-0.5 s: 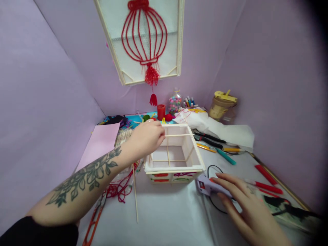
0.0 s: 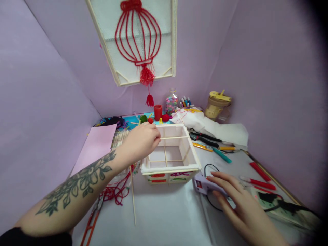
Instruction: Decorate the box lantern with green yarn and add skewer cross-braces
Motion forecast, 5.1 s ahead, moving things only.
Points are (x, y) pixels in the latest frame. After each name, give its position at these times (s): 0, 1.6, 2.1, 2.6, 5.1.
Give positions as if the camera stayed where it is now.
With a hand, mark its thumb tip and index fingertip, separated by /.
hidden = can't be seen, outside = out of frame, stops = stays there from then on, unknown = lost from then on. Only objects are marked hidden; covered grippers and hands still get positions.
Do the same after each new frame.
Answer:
orange-handled scissors: (93, 219) (85, 229) (94, 226) hidden (121, 192)
wooden skewer: (171, 138) (159, 140) stops
left hand: (159, 139)/(157, 141) (93, 224)/(89, 223) (97, 230)/outside unknown
right hand: (217, 190)/(207, 179) (236, 217)/(227, 199) (309, 216)/(293, 201) (228, 154)/(226, 153) unknown

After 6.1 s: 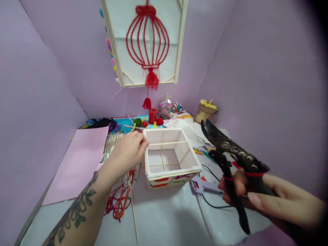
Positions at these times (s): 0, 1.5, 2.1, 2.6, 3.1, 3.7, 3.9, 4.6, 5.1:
black pruning shears: hidden (180, 234) (173, 241) (130, 234) (141, 227) (153, 239) (153, 239) outside outside
wooden skewer: (163, 143) (182, 163) (173, 171) (122, 180) (129, 183) (133, 174) (133, 170) (175, 143) (172, 140)
left hand: (146, 142)/(143, 147) (148, 184)/(149, 185) (132, 223)/(137, 217) (99, 219)/(101, 217) (110, 218)/(104, 215) (129, 191)/(124, 185) (129, 187)/(123, 183) (167, 148)/(160, 143) (162, 147)/(157, 141)

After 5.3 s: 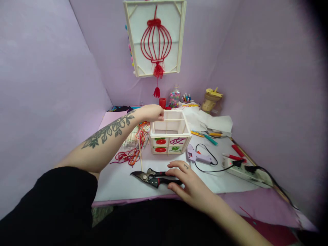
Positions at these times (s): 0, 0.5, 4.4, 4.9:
wooden skewer: (172, 120) (173, 121) hidden (171, 126)
right hand: (170, 183)/(166, 176) (171, 182)/(167, 175) (173, 177)/(167, 175) (173, 176)/(168, 174)

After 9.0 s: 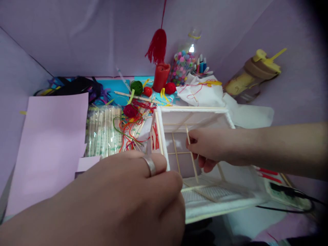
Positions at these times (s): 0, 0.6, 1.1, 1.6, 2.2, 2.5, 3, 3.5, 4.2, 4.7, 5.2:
black pruning shears: (174, 238) (174, 238) (174, 238) (174, 238) (174, 238) (174, 238) (174, 238) (174, 238) (174, 238) (173, 239) outside
wooden skewer: (192, 156) (192, 156) (238, 215) hidden outside outside (164, 209) (171, 229) (172, 233) (163, 237) hidden
wooden skewer: (139, 221) (139, 221) (139, 221) (139, 221) (121, 201) (167, 240) (165, 226) outside outside outside hidden

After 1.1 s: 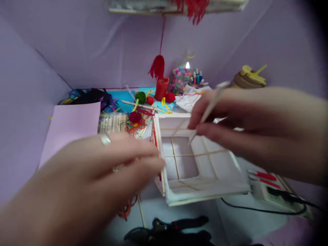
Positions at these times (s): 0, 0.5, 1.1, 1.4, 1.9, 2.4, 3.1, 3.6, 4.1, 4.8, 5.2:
black pruning shears: (168, 231) (168, 231) (168, 231) (168, 231) (168, 231) (168, 231) (168, 231) (170, 233) outside outside outside
wooden skewer: (227, 214) hidden outside outside (164, 210) (169, 226) (169, 229) (161, 233) hidden hidden hidden
wooden skewer: (141, 212) (141, 212) (125, 192) (163, 225) (162, 215) (169, 240) (170, 245) (164, 245) hidden hidden hidden
left hand: (135, 163)/(148, 159) (130, 190)/(121, 191) (136, 193)/(129, 187) (166, 216)/(160, 206) (168, 214)/(163, 205) (170, 220)/(165, 208) (175, 226)/(169, 211) (168, 227)/(165, 215) unknown

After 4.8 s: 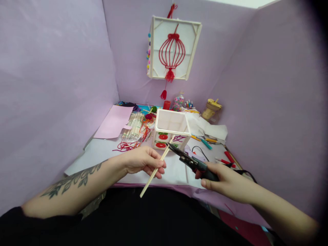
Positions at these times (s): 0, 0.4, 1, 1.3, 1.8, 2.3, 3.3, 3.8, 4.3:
black pruning shears: (194, 163) (193, 165) (193, 166) (193, 166) (171, 166) (160, 148) (166, 162) stops
wooden skewer: (153, 174) (153, 175) (152, 176) (152, 176) (132, 177) (129, 157) (144, 151) (151, 149) (151, 149)
wooden skewer: (158, 166) (158, 167) (156, 168) (156, 168) (137, 170) (133, 153) (162, 148) (180, 146) (183, 110)
left hand: (168, 167)/(164, 168) (167, 168)/(164, 169) (166, 169)/(162, 169) (166, 169)/(162, 170) (146, 169)/(143, 171) (139, 149)/(139, 151) (155, 153)/(156, 156) (168, 151)/(169, 152) (167, 117)/(170, 119)
right hand: (200, 182)/(198, 180) (200, 183)/(198, 180) (199, 183)/(199, 181) (199, 183)/(199, 181) (175, 181)/(176, 178) (157, 158)/(163, 161) (176, 143)/(173, 143) (196, 138)/(195, 139) (188, 103)/(187, 102)

